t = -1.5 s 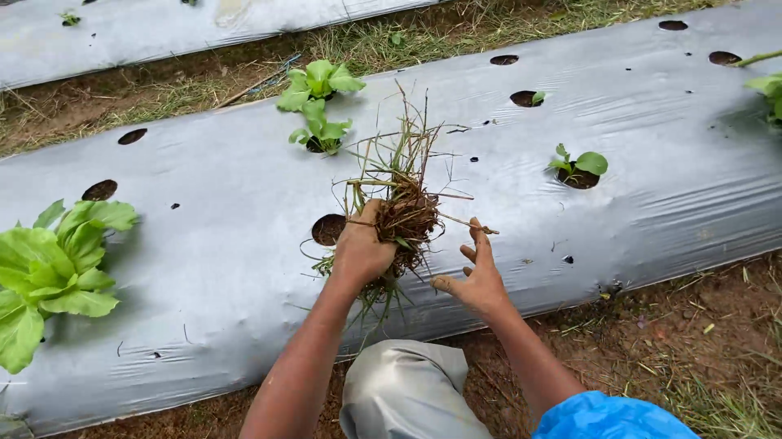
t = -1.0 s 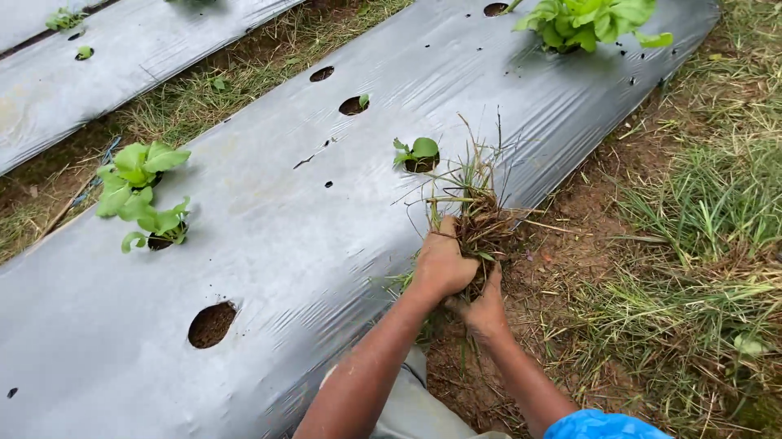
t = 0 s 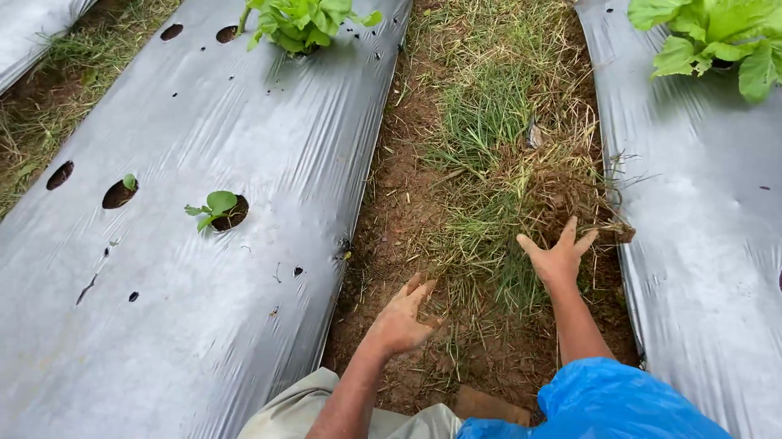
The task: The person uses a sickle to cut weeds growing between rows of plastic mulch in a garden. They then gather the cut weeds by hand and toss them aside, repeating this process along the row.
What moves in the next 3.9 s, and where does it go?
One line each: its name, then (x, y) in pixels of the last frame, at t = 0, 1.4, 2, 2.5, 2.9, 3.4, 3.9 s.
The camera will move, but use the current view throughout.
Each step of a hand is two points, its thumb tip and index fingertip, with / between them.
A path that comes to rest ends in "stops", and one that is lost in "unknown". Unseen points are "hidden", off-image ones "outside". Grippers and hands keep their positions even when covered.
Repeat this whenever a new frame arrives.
left hand: (441, 325)/(434, 282) outside outside outside outside outside outside
right hand: (523, 234)/(577, 219) outside outside outside outside outside outside

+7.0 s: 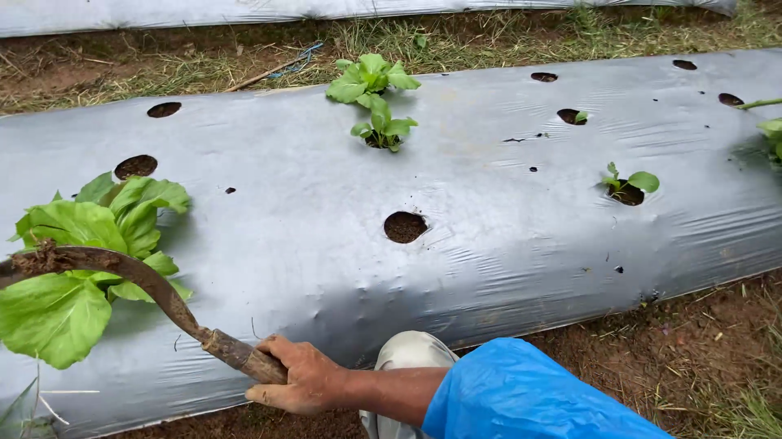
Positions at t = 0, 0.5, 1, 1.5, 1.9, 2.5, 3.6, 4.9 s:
curved sickle with wooden handle: (177, 312) (210, 304) (213, 400) outside outside outside outside outside
right hand: (250, 392)/(249, 355) (256, 413)/(265, 375) outside outside outside outside outside outside

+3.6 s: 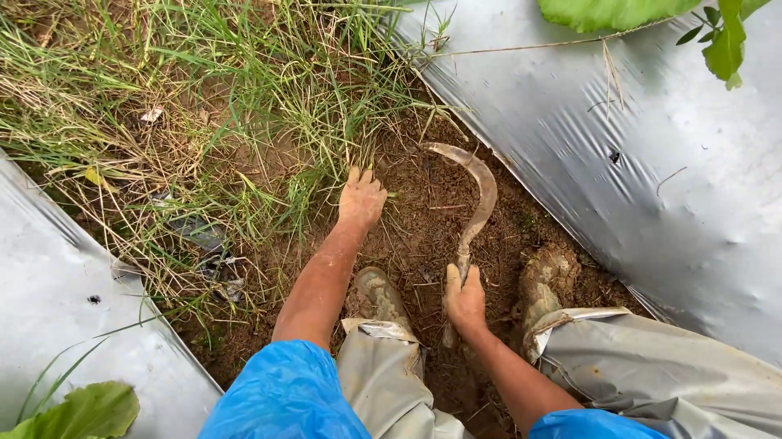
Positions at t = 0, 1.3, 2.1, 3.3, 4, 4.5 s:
curved sickle with wooden handle: (470, 232) (451, 236) (423, 246) (470, 214) (621, 158) (596, 160)
tuft of green grass weeds: (336, 134) (329, 134) (307, 117) (291, 78) outside outside
left hand: (375, 198)/(377, 196) (370, 200)/(370, 202) (345, 187)/(348, 187) (330, 159)/(339, 149) (408, 121)/(424, 123) (383, 60)/(398, 64)
right hand: (447, 268)/(454, 276) (442, 272)/(452, 278) (429, 274)/(436, 283) (458, 250)/(478, 247) (603, 253)/(636, 257) (580, 252)/(601, 258)

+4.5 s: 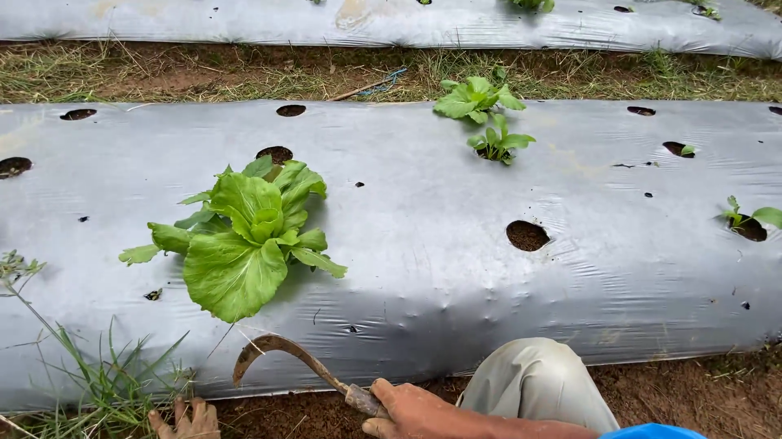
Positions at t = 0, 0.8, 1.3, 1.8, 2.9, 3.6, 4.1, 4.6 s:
curved sickle with wooden handle: (320, 370) (293, 366) (270, 392) (265, 417) (268, 422) (230, 399) outside (231, 429)
tuft of green grass weeds: (104, 415) (104, 415) (104, 415) outside outside outside outside outside
left hand: (169, 414)/(187, 402) (179, 420)/(172, 400) outside outside outside outside outside outside
right hand: (364, 426)/(383, 410) (326, 424)/(340, 412) outside/(308, 423) outside/(300, 424) outside outside/(263, 435) outside outside

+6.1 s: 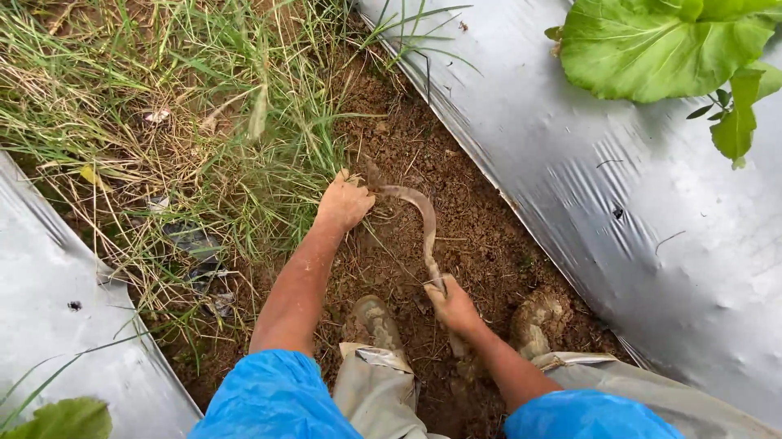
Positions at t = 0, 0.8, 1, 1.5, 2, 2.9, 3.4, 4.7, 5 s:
curved sickle with wooden handle: (429, 246) (458, 260) (450, 261) (471, 279) (460, 280) (475, 267) (450, 254) (438, 212) (430, 207)
tuft of green grass weeds: (305, 140) (293, 142) (296, 148) (328, 160) (325, 168) (313, 153) (306, 150) (274, 151) (272, 153)
left hand: (361, 203)/(365, 204) (321, 226)/(338, 222) (320, 230)/(335, 229) (356, 244)/(376, 243) (347, 237)/(349, 240) (332, 229)/(333, 233) (323, 225)/(323, 226) (289, 221)/(296, 221) (287, 220)/(293, 221)
right hand: (429, 284)/(438, 279) (455, 303)/(462, 304) (438, 307)/(445, 311) (464, 326)/(470, 332) (450, 320)/(460, 326) (458, 309)/(468, 318) (431, 304)/(438, 307) (413, 258)/(420, 264) (414, 254)/(420, 258)

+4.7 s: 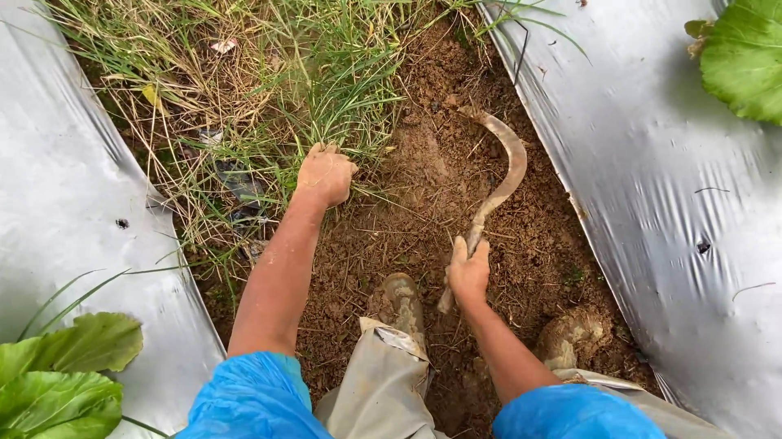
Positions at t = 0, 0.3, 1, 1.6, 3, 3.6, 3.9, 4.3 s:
curved sickle with wooden handle: (492, 201) (486, 195) (463, 199) (444, 234) (439, 218) (439, 174) (429, 205) (472, 179)
tuft of green grass weeds: (336, 104) (334, 106) (327, 113) (309, 123) (302, 134) (301, 144) (300, 141) (295, 147)
left hand: (338, 180)/(345, 182) (336, 179)/(341, 181) (326, 186)/(332, 187) (310, 196)/(317, 195) (301, 206)/(313, 204) stops
right hand: (456, 244)/(461, 251) (459, 241)/(464, 246) (440, 249)/(447, 255) (441, 276)/(453, 271) (433, 264)/(448, 265) (429, 212)/(440, 216) (417, 252)/(434, 253) (440, 222)/(448, 229)

